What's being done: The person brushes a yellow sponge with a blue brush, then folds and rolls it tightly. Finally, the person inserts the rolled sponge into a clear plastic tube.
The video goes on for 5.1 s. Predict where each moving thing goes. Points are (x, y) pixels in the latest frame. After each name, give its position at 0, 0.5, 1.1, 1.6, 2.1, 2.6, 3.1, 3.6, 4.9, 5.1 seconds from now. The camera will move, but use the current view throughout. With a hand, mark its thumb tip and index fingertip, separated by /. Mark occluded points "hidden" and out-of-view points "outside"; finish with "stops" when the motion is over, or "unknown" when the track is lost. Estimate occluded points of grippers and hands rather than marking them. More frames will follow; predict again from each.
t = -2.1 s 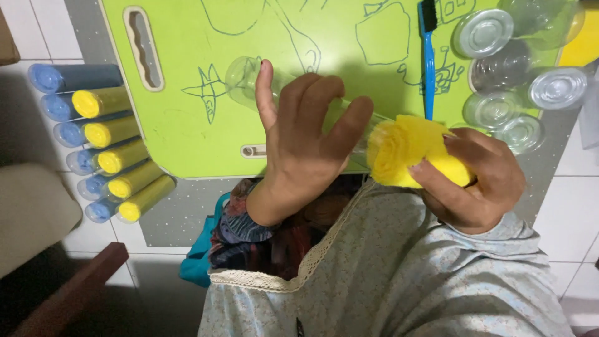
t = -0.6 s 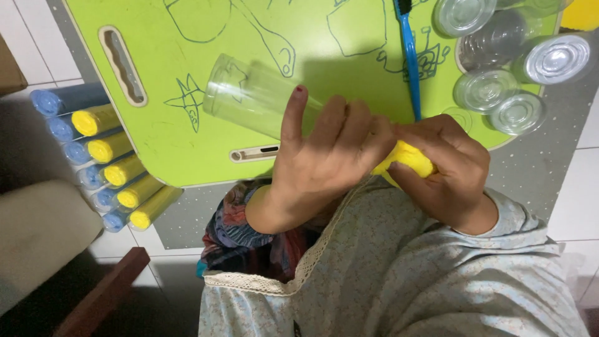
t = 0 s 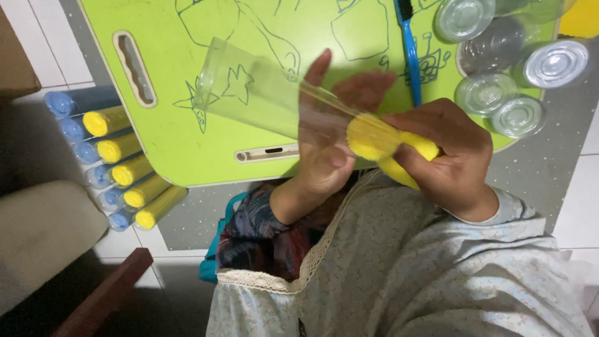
rolled yellow sponge: (395, 145) (381, 148) (365, 144) (371, 149) (374, 154) (358, 133) (366, 141) (364, 142) (358, 131) (351, 125)
clear plastic tube: (295, 110) (281, 102) (263, 96) (266, 95) (261, 112) (266, 89) (268, 97) (277, 99) (281, 90) (259, 85)
left hand: (342, 157)/(327, 61) (368, 140)/(349, 101) (333, 122)/(325, 92) (345, 134)/(336, 96) (357, 160)/(343, 114) (338, 117)/(331, 91) (346, 136)/(340, 97) (351, 140)/(347, 99) (366, 138)/(360, 95) (346, 126)/(336, 87)
right hand: (395, 141)/(394, 120) (371, 154)/(395, 149) (371, 156)/(368, 154) (373, 178)/(405, 142) (380, 162)/(385, 161) (366, 163)/(370, 142) (384, 159)/(392, 149) (378, 192)/(401, 145) (373, 151)/(377, 157) (369, 184)/(386, 146)

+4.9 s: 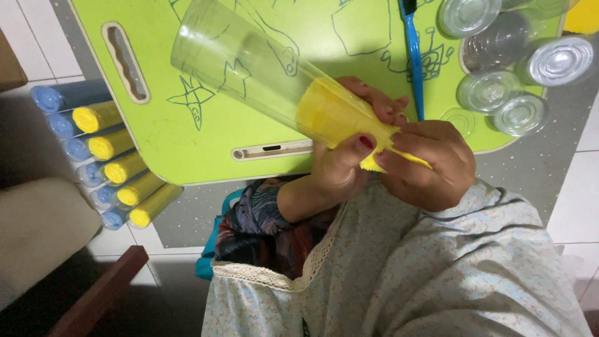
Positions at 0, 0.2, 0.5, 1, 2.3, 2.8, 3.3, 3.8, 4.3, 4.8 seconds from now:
rolled yellow sponge: (360, 128) (353, 122) (353, 129) (356, 150) (343, 140) (346, 140) (339, 126) (337, 127) (331, 109) (337, 119)
clear plastic tube: (281, 86) (258, 81) (257, 89) (264, 118) (256, 122) (260, 120) (280, 80) (254, 91) (264, 76) (270, 90)
left hand: (369, 137)/(363, 91) (349, 124)/(338, 83) (354, 132)/(341, 88) (373, 178)/(362, 120) (361, 160)/(343, 110) (370, 163)/(351, 114) (350, 142)/(358, 102) (349, 144)/(344, 96) (337, 107)/(335, 81) (353, 132)/(351, 88)
right hand: (375, 149)/(379, 155) (371, 183)/(389, 145) (355, 167)/(381, 159) (371, 185)/(396, 170) (375, 157)/(387, 153) (378, 157)/(386, 158) (368, 165)/(366, 175) (364, 166)/(387, 149) (345, 177)/(362, 142) (376, 151)/(388, 146)

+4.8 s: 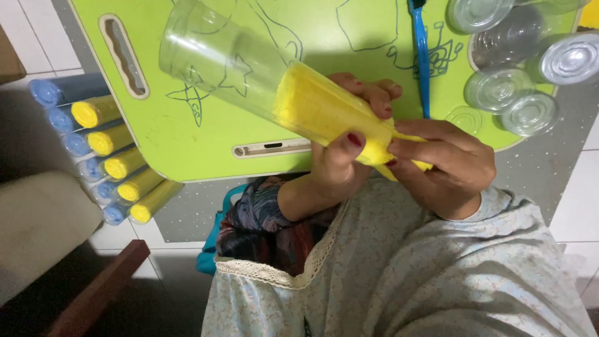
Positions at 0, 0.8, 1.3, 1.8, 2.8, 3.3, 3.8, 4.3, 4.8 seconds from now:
rolled yellow sponge: (342, 119) (338, 114) (342, 138) (333, 122) (326, 95) (321, 107) (321, 82) (327, 86) (318, 103)
clear plastic tube: (273, 89) (273, 82) (271, 118) (274, 94) (286, 66) (282, 80) (297, 59) (304, 62) (284, 80)
left hand: (359, 134)/(358, 88) (350, 128)/(353, 86) (369, 178)/(370, 122) (358, 157)/(364, 109) (349, 111)/(355, 81) (362, 146)/(368, 100) (343, 106)/(362, 81) (347, 111)/(368, 83) (356, 136)/(364, 91)
right hand: (381, 151)/(394, 147) (376, 142)/(385, 154) (391, 162)/(412, 148) (382, 175)/(396, 162) (370, 149)/(394, 137) (379, 168)/(391, 164) (371, 161)/(384, 160) (351, 165)/(384, 156) (359, 177)/(400, 159)

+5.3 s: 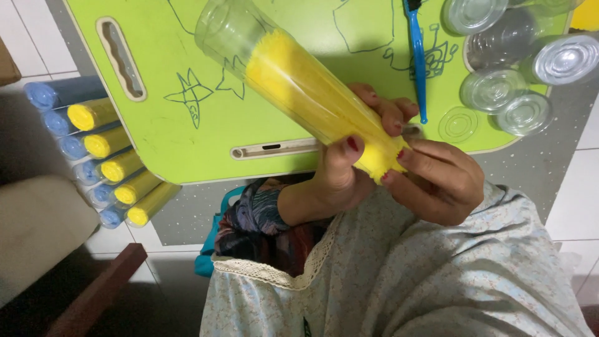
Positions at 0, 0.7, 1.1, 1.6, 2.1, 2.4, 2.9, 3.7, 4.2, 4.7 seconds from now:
rolled yellow sponge: (323, 107) (317, 82) (316, 84) (321, 93) (327, 85) (321, 83) (339, 96) (353, 104) (353, 97) (324, 124)
clear plastic tube: (298, 86) (299, 67) (299, 68) (303, 80) (313, 71) (315, 70) (335, 84) (349, 92) (350, 91) (323, 120)
left hand: (357, 141)/(373, 105) (334, 107)/(359, 86) (342, 113)/(363, 91) (363, 131)/(379, 104) (292, 120)/(354, 64) (300, 75)/(345, 71) (330, 91)/(377, 99) (378, 137)/(371, 99) (386, 137)/(366, 93) (288, 121)/(351, 117)
right hand: (384, 164)/(391, 171) (375, 155)/(380, 157) (354, 173)/(378, 156) (382, 155)/(396, 151) (383, 163)/(392, 156) (387, 147)/(392, 147) (356, 184)/(364, 148) (372, 155)/(398, 144) (384, 146)/(402, 127) (385, 197)/(380, 189)

